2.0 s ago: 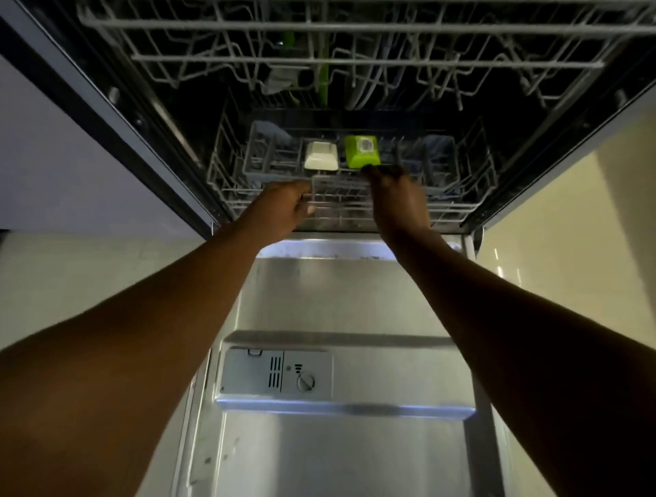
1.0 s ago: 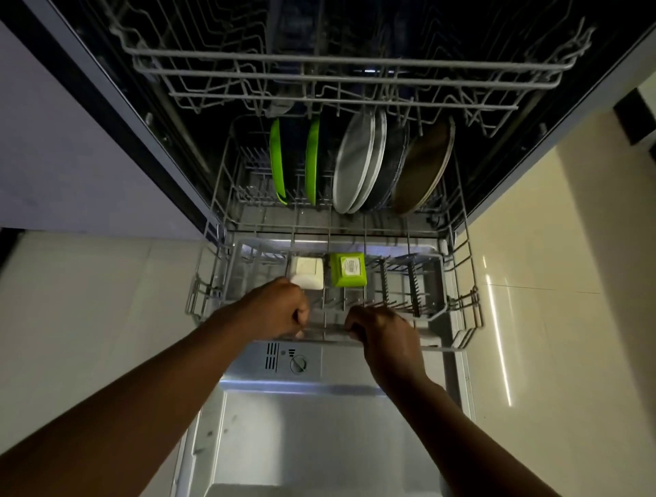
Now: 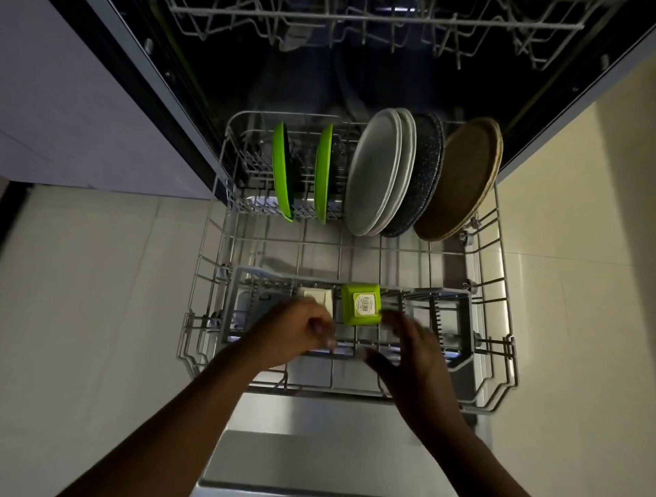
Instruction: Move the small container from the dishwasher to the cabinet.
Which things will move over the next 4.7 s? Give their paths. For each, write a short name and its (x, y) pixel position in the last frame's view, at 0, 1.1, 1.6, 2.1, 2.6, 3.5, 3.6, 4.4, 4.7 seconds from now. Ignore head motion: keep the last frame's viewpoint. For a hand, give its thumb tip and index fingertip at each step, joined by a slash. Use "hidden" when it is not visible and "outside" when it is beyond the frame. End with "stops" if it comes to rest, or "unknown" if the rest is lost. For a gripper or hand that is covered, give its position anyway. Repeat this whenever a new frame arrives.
small cream square container: (317, 299) (312, 322) (315, 323) (292, 316) hidden hidden hidden hidden hidden
small green square container: (362, 304) (354, 320) (353, 321) (398, 309) hidden hidden hidden hidden hidden
left hand: (334, 347)/(331, 333) (338, 337)/(298, 308) (329, 346)/(299, 324) (321, 353)/(283, 296) unknown
right hand: (357, 356)/(378, 315) (334, 339)/(378, 309) (341, 337)/(376, 308) (372, 337)/(414, 288) unknown

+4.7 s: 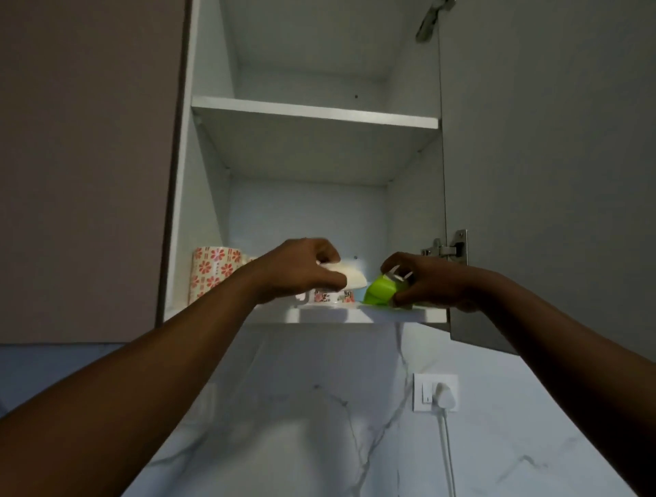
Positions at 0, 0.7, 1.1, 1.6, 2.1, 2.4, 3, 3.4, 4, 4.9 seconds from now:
small cream square container: (343, 277) (334, 301) (333, 301) (325, 300) (321, 301) (321, 301) (321, 301) (321, 301) (321, 301) hidden
small green square container: (385, 291) (380, 302) (373, 302) (373, 302) (373, 302) (373, 302) (373, 302) (373, 302) (373, 302) hidden
brown cabinet door with a taped drawing: (554, 169) (554, 169) (554, 169) (554, 169) (554, 169) (554, 169) (554, 169) (554, 169) (639, 166) (415, 66)
left hand: (341, 284)/(341, 263) (330, 308)/(338, 294) (335, 305)/(337, 293) (318, 304)/(327, 291) (319, 267)/(329, 258) (301, 255)/(310, 240) (253, 308)/(278, 279) (224, 368)/(280, 289) unknown
right hand: (392, 304)/(381, 273) (384, 305)/(362, 287) (372, 301)/(356, 292) (373, 301)/(353, 289) (365, 270)/(351, 253) (341, 250)/(330, 235) (336, 317)/(321, 281) (450, 326)/(394, 230) unknown

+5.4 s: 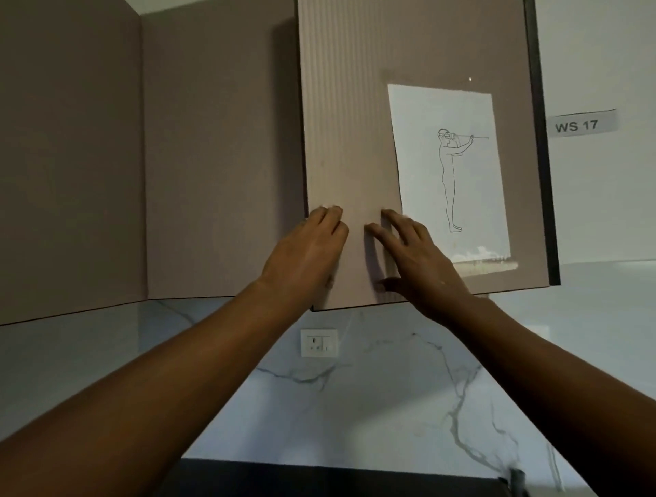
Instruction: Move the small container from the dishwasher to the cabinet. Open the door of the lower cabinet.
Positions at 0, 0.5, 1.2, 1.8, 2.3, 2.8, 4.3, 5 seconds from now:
brown cabinet door with a taped drawing: (425, 149) (411, 167) (416, 185) (420, 219) (420, 219) hidden hidden hidden
left hand: (325, 275)/(341, 220) (328, 278)/(332, 232) (321, 273)/(332, 243) (315, 362)/(328, 331) outside outside unknown
right hand: (380, 286)/(373, 222) (362, 282)/(355, 228) (367, 278)/(356, 232) (371, 336)/(364, 313) outside outside outside unknown

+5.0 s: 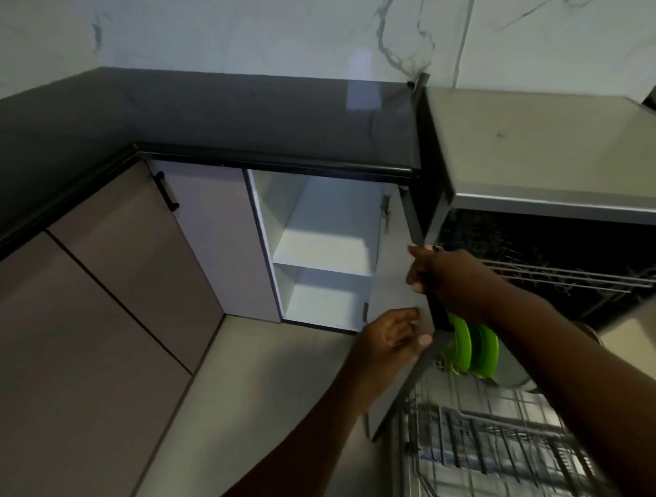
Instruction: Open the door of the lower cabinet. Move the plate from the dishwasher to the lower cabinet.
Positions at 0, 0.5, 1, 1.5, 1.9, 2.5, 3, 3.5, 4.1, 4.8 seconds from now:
mauve cabinet door with black handle: (398, 307) (394, 307) (361, 308) stops
white round plate: (512, 369) (512, 369) (512, 369) (512, 369) (506, 348) (521, 362) (452, 361) (448, 363) (476, 374) (471, 365)
white round plate: hidden (544, 337) (544, 337) (544, 337) (544, 337) (538, 338) (532, 339) (583, 333) (506, 353) (495, 347)
dark speckled plate: hidden (556, 337) (556, 337) (556, 337) (556, 337) (556, 337) (556, 337) (556, 337) (556, 337) (541, 343)
left hand: (430, 341)/(419, 311) (431, 358)/(423, 325) (445, 394)/(454, 409) (470, 351)/(477, 363) (471, 365)/(480, 377) (464, 318)/(487, 332) (442, 322)/(438, 321) (444, 323)/(432, 326) (454, 329)/(459, 333) (459, 326)/(459, 322)
right hand: (420, 283)/(408, 271) (417, 286)/(405, 280) (530, 335)/(523, 328) (545, 346)/(547, 342) (534, 353)/(542, 349) (605, 317)/(594, 324) (547, 333)/(560, 332) (615, 319)/(616, 310) (558, 333)/(547, 327) (561, 340)/(561, 343)

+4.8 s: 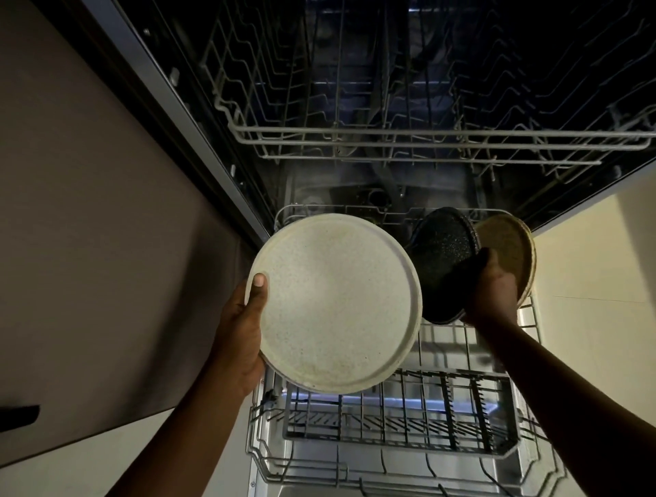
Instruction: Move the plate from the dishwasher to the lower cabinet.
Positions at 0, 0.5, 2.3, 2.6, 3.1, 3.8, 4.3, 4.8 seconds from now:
white round plate: (333, 301) (321, 307) hidden hidden hidden hidden hidden hidden
dark speckled plate: (444, 264) (510, 280) (359, 329) (320, 353) hidden hidden hidden hidden
tan speckled plate: (507, 251) hidden (487, 303) (405, 324) (371, 339) hidden hidden hidden
left hand: (262, 275)/(275, 263) (250, 287)/(265, 272) (310, 296)/(311, 282) (307, 295)/(326, 287) (288, 289)/(305, 280) unknown
right hand: (470, 263)/(472, 263) (633, 266)/(583, 263) (610, 282)/(596, 252) (491, 298)/(481, 272) (464, 290)/(455, 252) unknown

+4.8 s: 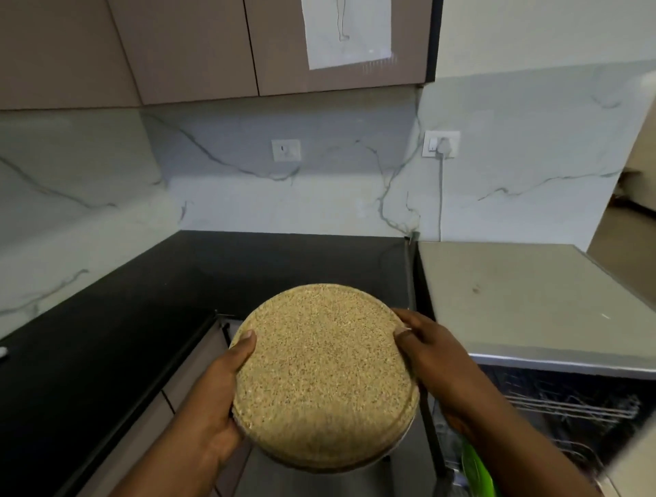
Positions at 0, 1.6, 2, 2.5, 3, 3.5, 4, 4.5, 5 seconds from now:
tan speckled plate: (325, 375) (338, 389) (346, 378) (350, 365) stops
left hand: (263, 334)/(281, 330) (314, 376)/(312, 385) (324, 381)/(321, 381) (333, 371)/(329, 369) (321, 364)/(324, 363) (302, 345)/(300, 349) (316, 296)/(317, 300) (446, 407)/(449, 413) outside
right hand: (396, 324)/(378, 308) (363, 396)/(361, 401) (370, 388)/(371, 388) (373, 374)/(374, 374) (358, 369)/(357, 367) (344, 342)/(348, 343) (371, 312)/(369, 304) (522, 446)/(501, 432) outside

